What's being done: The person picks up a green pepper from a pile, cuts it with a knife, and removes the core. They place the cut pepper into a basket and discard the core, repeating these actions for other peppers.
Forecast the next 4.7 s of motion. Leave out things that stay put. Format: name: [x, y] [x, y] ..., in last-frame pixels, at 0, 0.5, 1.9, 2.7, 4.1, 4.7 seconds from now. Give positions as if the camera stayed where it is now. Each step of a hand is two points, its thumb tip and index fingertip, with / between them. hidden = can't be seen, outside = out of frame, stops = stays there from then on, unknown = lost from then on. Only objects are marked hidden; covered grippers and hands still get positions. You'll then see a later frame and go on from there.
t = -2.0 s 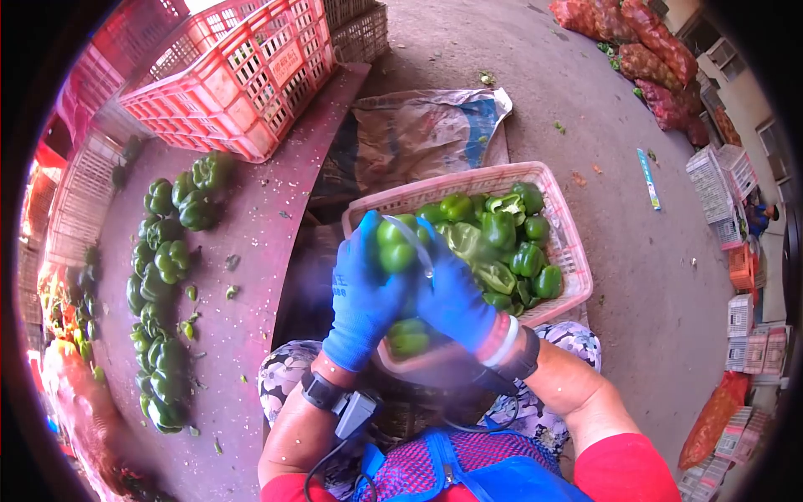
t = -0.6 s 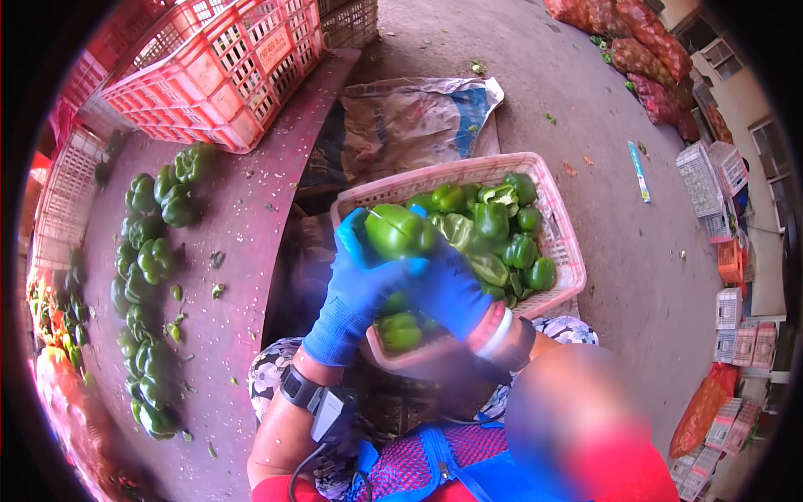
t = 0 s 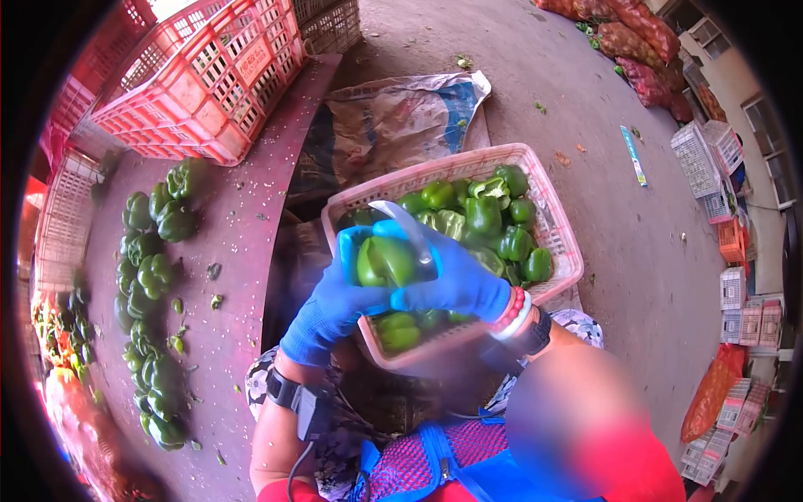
curved knife: [418, 241] [463, 179] [420, 210] [400, 231] hidden hidden
green bell pepper: [385, 262] [316, 226] [243, 219] hidden hidden hidden
green bell pepper: [161, 374] [161, 374] [161, 374] [152, 372] [378, 273] [424, 294]
left hand: [396, 294]/[382, 233] [319, 247]/[334, 200] [249, 210]/[252, 200] [161, 356]/[140, 372] [389, 296]/[366, 270] [400, 315]/[418, 286]
right hand: [398, 308]/[384, 211] [469, 214]/[419, 204] [395, 237]/[410, 220] [395, 232]/[370, 229] [413, 295]/[418, 240] [468, 274]/[470, 270]

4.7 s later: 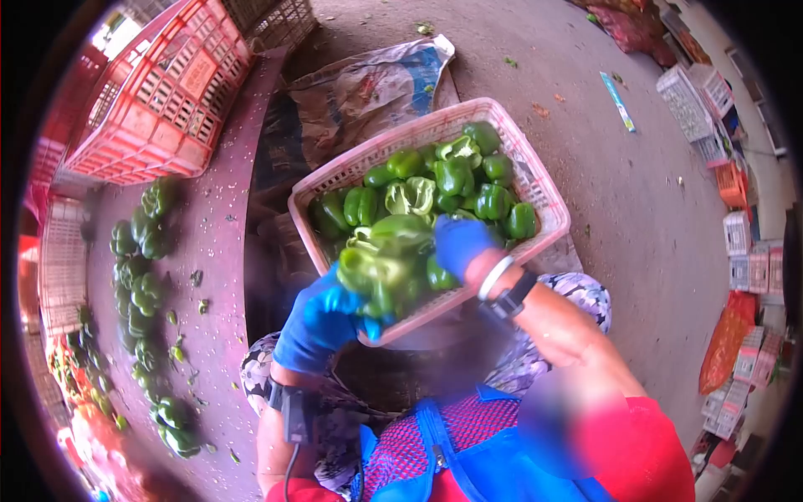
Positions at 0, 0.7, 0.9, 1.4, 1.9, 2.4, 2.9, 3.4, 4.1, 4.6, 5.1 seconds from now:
curved knife: hidden [360, 285] [370, 255] [392, 197] [453, 169] [423, 174] [410, 207] [371, 231] [405, 136] [366, 166] [377, 187]
green bell pepper: [376, 267] [381, 224] [375, 218] [376, 225] [403, 206] [387, 204] [184, 352] hidden hidden hidden hidden
pepper stem scraps: [178, 354] [178, 354] [178, 354] [178, 354] [178, 354] [178, 354] [178, 354] [177, 354] hidden hidden [253, 465]
left hand: [353, 292]/[375, 260] [394, 269]/[369, 221] [367, 236]/[364, 221] [385, 238]/[373, 220] [391, 204]/[397, 201] [413, 197]/[408, 196] [216, 321]/[225, 302] [177, 365]/[167, 362] [206, 284]/[196, 273] [165, 351]/[162, 360] [224, 467]/[216, 468]
right hand: [441, 239]/[443, 236] [385, 271]/[369, 250] [374, 253]/[370, 228] [378, 215]/[381, 213] [434, 177]/[433, 190] [407, 201]/[407, 211] [418, 229]/[419, 209] [378, 252]/[378, 236] [389, 160]/[389, 149] [360, 192]/[361, 182] [366, 188]/[358, 186]

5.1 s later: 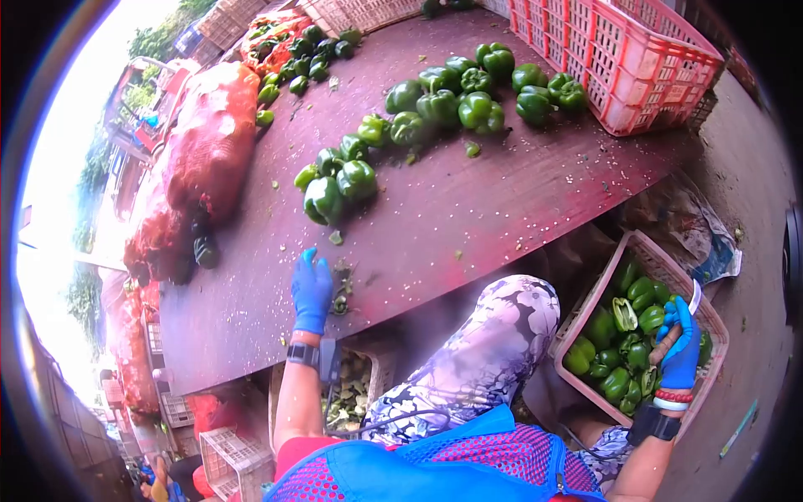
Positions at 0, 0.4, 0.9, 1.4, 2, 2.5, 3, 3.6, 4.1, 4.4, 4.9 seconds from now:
curved knife: [685, 316] [678, 323] [684, 320] [695, 312] [661, 327] [677, 358] [696, 344] [707, 346] [675, 338] [688, 343] [702, 344]
green bell pepper: [356, 181] [356, 181] [356, 181] [385, 187] [662, 306] [670, 270] [664, 338] [672, 313] [658, 334] [657, 335] [646, 262]
left hand: [327, 263]/[316, 252] [341, 317]/[334, 315] [352, 200]/[339, 170] [391, 193]/[388, 177] [660, 331]/[662, 286] [676, 298]/[671, 268] [657, 352]/[671, 320] [670, 323]/[683, 292] [660, 350]/[661, 321] [667, 340]/[661, 330] [641, 250]/[657, 253]
right hand: [684, 310]/[677, 299] [690, 306]/[677, 296] [694, 309]/[682, 297] [681, 312]/[672, 309] [653, 334]/[687, 307] [671, 345]/[698, 322] [667, 356]/[694, 307] [699, 354]/[703, 321] [658, 350]/[674, 332] [668, 349]/[680, 322] [683, 359]/[687, 353]

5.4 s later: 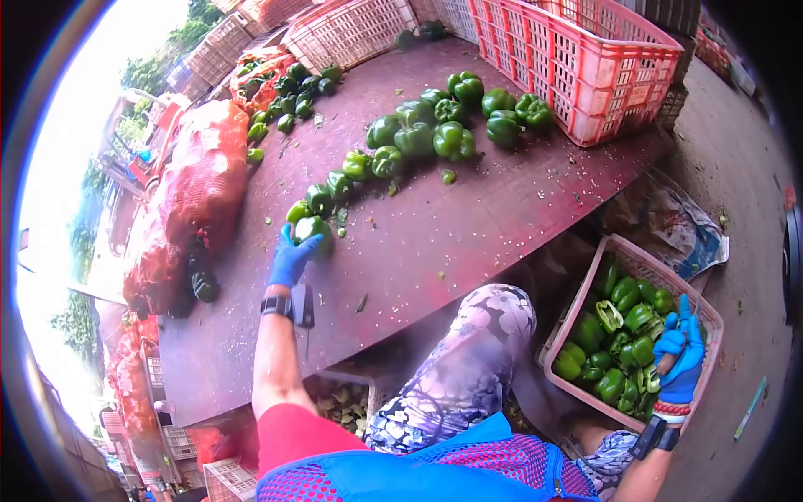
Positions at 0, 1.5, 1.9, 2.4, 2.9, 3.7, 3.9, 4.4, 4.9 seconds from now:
curved knife: [671, 351] [653, 317] [640, 317] [665, 337] [688, 337] [701, 370] [703, 377] [695, 363] [683, 344]
large green bell pepper: [312, 236] [628, 290] [634, 292] [629, 298] [637, 332] [634, 271] [659, 302] [641, 326] [636, 336]
left hand: [316, 235]/[303, 229] [637, 310]/[629, 279] [643, 316]/[635, 271] [640, 314]/[638, 282] [637, 327]/[651, 309] [653, 282]/[653, 266] [676, 296]/[676, 294] [643, 335]/[649, 307] [654, 330]/[645, 323]
right hand: [695, 316]/[684, 295] [651, 334]/[689, 290] [633, 328]/[673, 292] [647, 339]/[669, 298] [668, 358]/[672, 311] [686, 396]/[701, 377] [682, 380]/[684, 370] [649, 339]/[664, 316] [670, 349]/[670, 316]

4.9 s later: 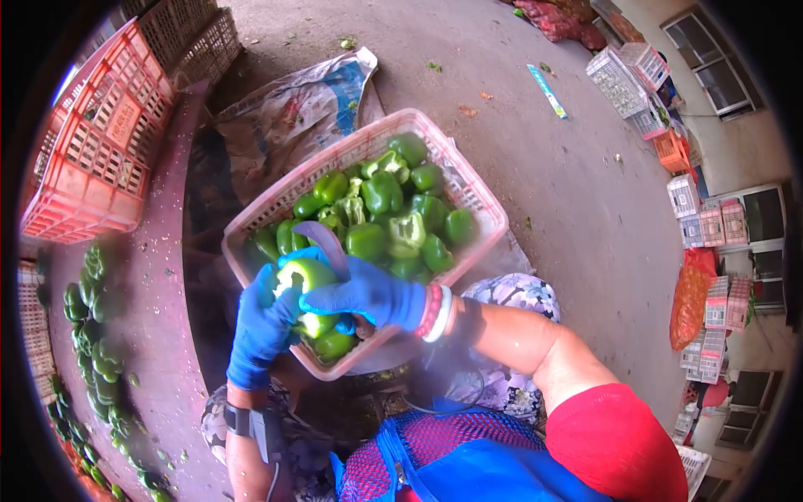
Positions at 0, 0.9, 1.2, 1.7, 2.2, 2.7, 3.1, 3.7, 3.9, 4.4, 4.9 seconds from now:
curved knife: [331, 251] [440, 208] [453, 203] [463, 226] [432, 228] [419, 249] [407, 251] [356, 216] [306, 249] [326, 220] [342, 200]
large green bell pepper: [307, 292] [256, 270] [186, 313] hidden hidden hidden hidden hidden hidden hidden hidden
left hand: [298, 283]/[298, 273] [264, 258]/[270, 258] [160, 313]/[177, 289] [237, 485]/[232, 474] [258, 479]/[258, 473] [273, 492]/[277, 491] outside outside outside [252, 482]/[221, 472] [132, 468]/[133, 465]
right hand: [309, 302]/[289, 254] [455, 223]/[456, 217] [455, 226]/[465, 213] [461, 245]/[474, 240] [441, 258]/[435, 244] [438, 266]/[430, 253] [431, 265]/[425, 256] [366, 248]/[357, 239] [313, 265]/[303, 260] [363, 168]/[346, 171] [340, 197]/[335, 203]

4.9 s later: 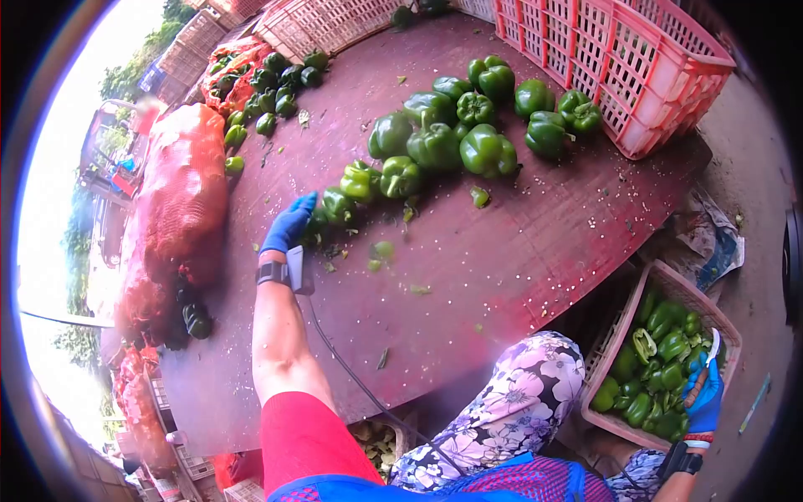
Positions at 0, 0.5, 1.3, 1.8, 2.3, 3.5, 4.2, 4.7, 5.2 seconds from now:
curved knife: [710, 358] [702, 345] [724, 344] [706, 368] [729, 365] [730, 363] [712, 358] [720, 354] [713, 381]
small dark green pepper: [314, 227] [402, 259] [683, 346] [671, 365] [684, 372] [699, 354] [680, 362] [682, 358] [680, 381]
green pepper with stem: [338, 207] [424, 221] stops
left hand: [309, 195]/[309, 193] [420, 273]/[391, 227] [690, 378]/[717, 317] [685, 383]/[695, 361] [705, 389]/[714, 371] [693, 382]/[706, 359] [693, 378]/[693, 369] [693, 382]/[705, 363] [678, 405]/[691, 387]
right hand: [714, 358]/[704, 351] [705, 351]/[695, 341] [708, 372]/[702, 339] [679, 394]/[698, 352] [714, 375]/[708, 367] [727, 358]/[714, 357] [702, 365]/[701, 361] [705, 361]/[700, 356] [701, 383]/[692, 388]

